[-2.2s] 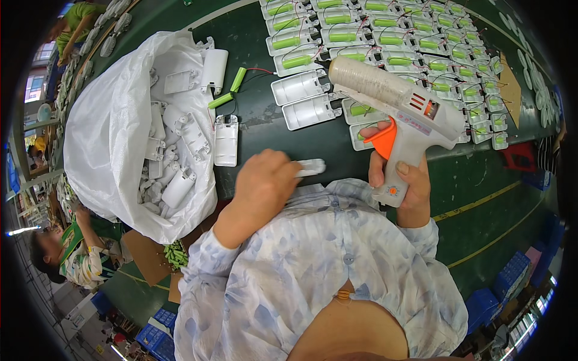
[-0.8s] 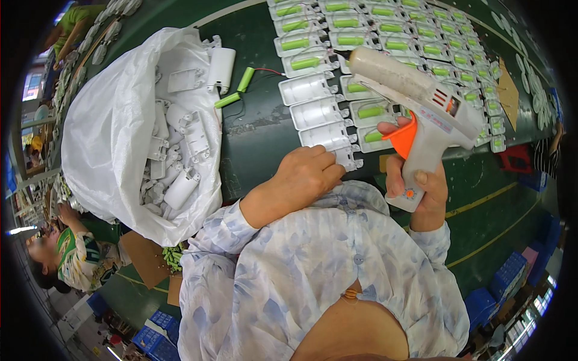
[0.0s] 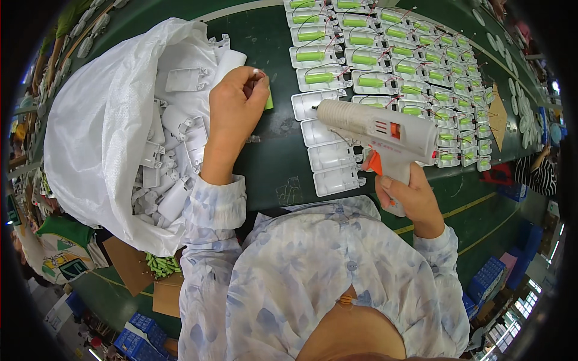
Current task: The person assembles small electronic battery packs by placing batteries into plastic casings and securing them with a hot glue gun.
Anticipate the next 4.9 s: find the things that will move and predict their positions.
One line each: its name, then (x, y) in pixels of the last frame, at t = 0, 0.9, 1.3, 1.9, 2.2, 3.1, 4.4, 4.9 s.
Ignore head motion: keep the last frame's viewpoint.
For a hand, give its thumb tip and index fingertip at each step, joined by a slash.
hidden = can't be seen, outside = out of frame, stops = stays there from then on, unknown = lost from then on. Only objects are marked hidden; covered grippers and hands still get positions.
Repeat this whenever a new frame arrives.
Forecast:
white hot glue gun with orange trigger: (388, 138) (396, 146) (397, 134) (397, 145) (400, 159) (399, 173) (403, 167) (410, 169)
green battery with wires: (267, 97) (301, 102) (316, 105) stops
green battery with wires: (233, 107) (233, 107) (243, 113) (258, 120) (270, 118) hidden (323, 131) (323, 131)
left hand: (265, 81)/(261, 77) (320, 98)/(327, 91) (237, 116)/(242, 103) (248, 128)/(244, 114) (266, 123)/(266, 112) (330, 125)/(333, 119) (225, 198)/(217, 186) (219, 184)/(210, 157)
right hand: (382, 179)/(375, 164) (389, 186)/(380, 160) (384, 174)/(376, 156) (389, 182)/(380, 160) (390, 198)/(380, 174) (391, 208)/(380, 184) (399, 202)/(382, 172) (400, 205)/(382, 174)

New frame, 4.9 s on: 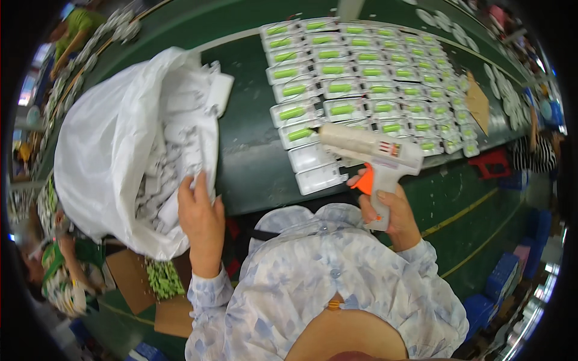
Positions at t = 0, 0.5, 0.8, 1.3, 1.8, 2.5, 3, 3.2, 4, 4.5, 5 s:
white hot glue gun with orange trigger: (383, 157) (377, 161) (366, 147) (373, 156) (400, 160) (503, 142) (495, 125) (489, 117) stops
empty white plastic casing: (320, 179) (320, 179) (320, 179) (320, 179) (320, 188) (369, 181) stops
bunch of white casings with green batteries: hidden hidden hidden hidden (450, 91) (450, 91) (450, 91) (450, 91) (450, 91) (457, 102) (467, 108)
left hand: (213, 200)/(202, 173) (227, 183)/(225, 168) (121, 268)/(115, 264) (139, 264)/(136, 261) (294, 202)/(296, 185) (251, 190)/(250, 184) (211, 176)/(210, 167) (225, 150)/(228, 138) (411, 36)/(399, 21) (429, 54)/(413, 32) (452, 84)/(434, 66)
right hand: (380, 192)/(360, 170) (397, 188)/(378, 161) (385, 165)/(367, 146) (385, 180)/(364, 158) (397, 190)/(375, 166) (495, 146)/(489, 133) (492, 128)/(486, 124) (489, 119)/(482, 117) (446, 71)/(445, 72) (468, 158)/(462, 153) (472, 125)/(464, 128)

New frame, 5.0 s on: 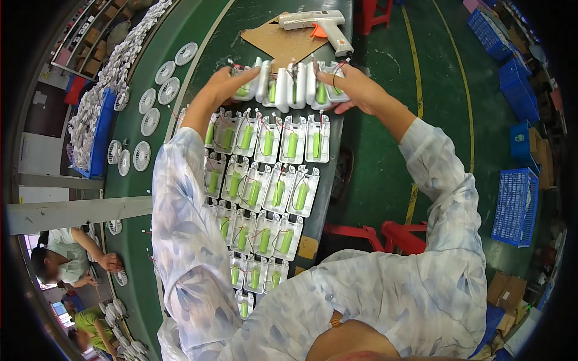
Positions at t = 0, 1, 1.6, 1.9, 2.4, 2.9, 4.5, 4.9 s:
bunch of white casings with green batteries: (284, 87) (373, 111) (348, 183) (336, 174) hidden hidden hidden hidden
bunch of white casings with green batteries: (257, 140) (257, 140) (257, 140) (257, 140) (257, 140) (263, 127) (245, 107) (405, 164)
white casing with green battery: (317, 142) (317, 142) (317, 142) (317, 142) (317, 142) (309, 140) (316, 165) (316, 165)
left hand: (256, 71)/(234, 75) (340, 95)/(303, 53) (366, 173)/(356, 149) (235, 114)/(232, 108) (206, 123)/(176, 115) (228, 111)/(203, 116) (244, 102)/(230, 98) (391, 182)/(365, 128)
right hand: (317, 73)/(320, 77) (410, 100)/(380, 82) (355, 171)/(343, 172) (339, 172)/(336, 164) (357, 151)/(352, 143) (317, 121)/(320, 109) (247, 87)/(251, 81) (436, 174)/(402, 137)

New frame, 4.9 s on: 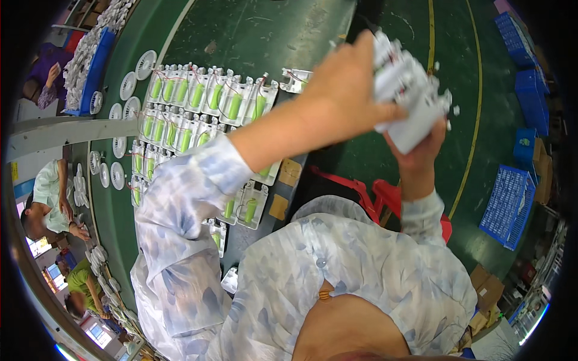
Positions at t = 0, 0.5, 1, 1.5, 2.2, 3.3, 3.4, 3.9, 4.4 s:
bunch of white casings with green batteries: (406, 92) (350, 120) hidden hidden hidden hidden hidden hidden hidden
bunch of white casings with green batteries: (210, 96) (210, 96) (210, 96) (215, 92) (221, 80) (348, 116) (337, 115) hidden hidden
bunch of white casings with green batteries: (194, 138) (194, 138) (194, 138) (194, 138) (194, 138) (194, 138) (194, 138) (194, 138) (207, 143)
white casing with green battery: (300, 81) (300, 81) (300, 81) (303, 101) (241, 113) hidden hidden hidden hidden
left hand: (389, 110)/(364, 50) (360, 129)/(366, 105) (189, 82)/(175, 62) (179, 87)/(152, 76) (212, 60)/(207, 62) (365, 116)/(361, 87) (352, 114)/(349, 86) (160, 113)/(156, 102) (160, 119)/(142, 128)
right hand: (440, 114)/(405, 75) (358, 110)/(346, 107) (346, 94)/(347, 85) (304, 114)/(305, 80) (209, 82)/(242, 53) (355, 107)/(346, 102) (346, 104)/(347, 101) (345, 115)/(337, 113) (291, 157)/(292, 129)

